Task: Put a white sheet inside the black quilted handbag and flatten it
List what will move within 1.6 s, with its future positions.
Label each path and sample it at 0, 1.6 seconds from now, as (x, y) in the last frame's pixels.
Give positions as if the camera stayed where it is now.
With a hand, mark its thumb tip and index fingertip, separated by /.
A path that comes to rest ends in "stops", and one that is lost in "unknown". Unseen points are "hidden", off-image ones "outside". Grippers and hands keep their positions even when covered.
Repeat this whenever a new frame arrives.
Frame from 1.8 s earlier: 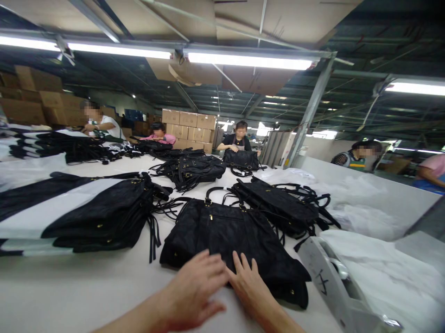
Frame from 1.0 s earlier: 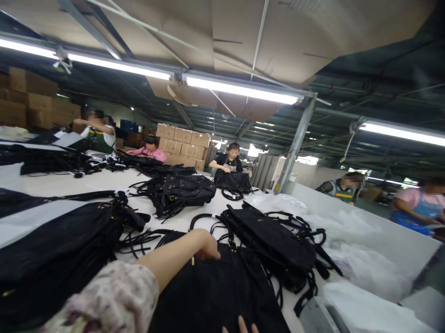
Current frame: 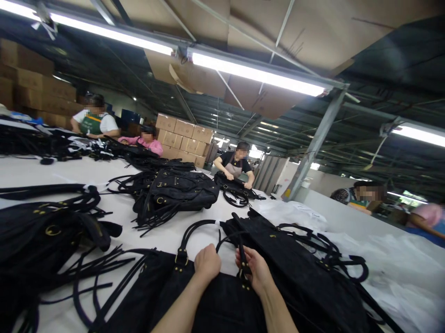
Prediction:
left hand: (220, 253)/(216, 255) (202, 220)/(205, 224)
right hand: (239, 250)/(236, 249) (231, 226)/(224, 232)

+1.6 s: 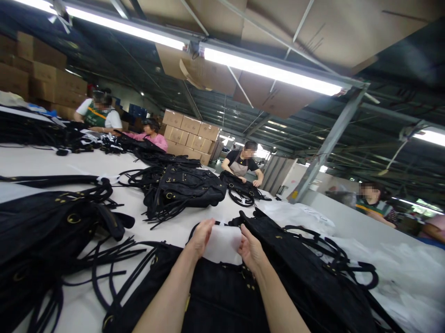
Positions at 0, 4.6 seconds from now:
white sheet strip: (224, 245) outside

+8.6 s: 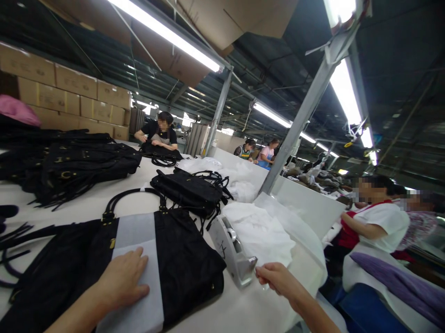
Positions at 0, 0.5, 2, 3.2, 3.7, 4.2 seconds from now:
piece of clear tape: (255, 269) (183, 270) (154, 242) hidden hidden hidden
piece of clear tape: hidden hidden hidden (241, 237) (256, 260) hidden
left hand: (143, 283)/(148, 258) (146, 298)/(149, 259) (161, 284)/(152, 256) (149, 284)/(148, 264) (149, 283)/(146, 263) (150, 289)/(141, 266)
right hand: (260, 268)/(264, 283) (177, 268)/(182, 279) (152, 253)/(156, 224) (244, 235)/(247, 243) (258, 255)/(260, 262) unknown

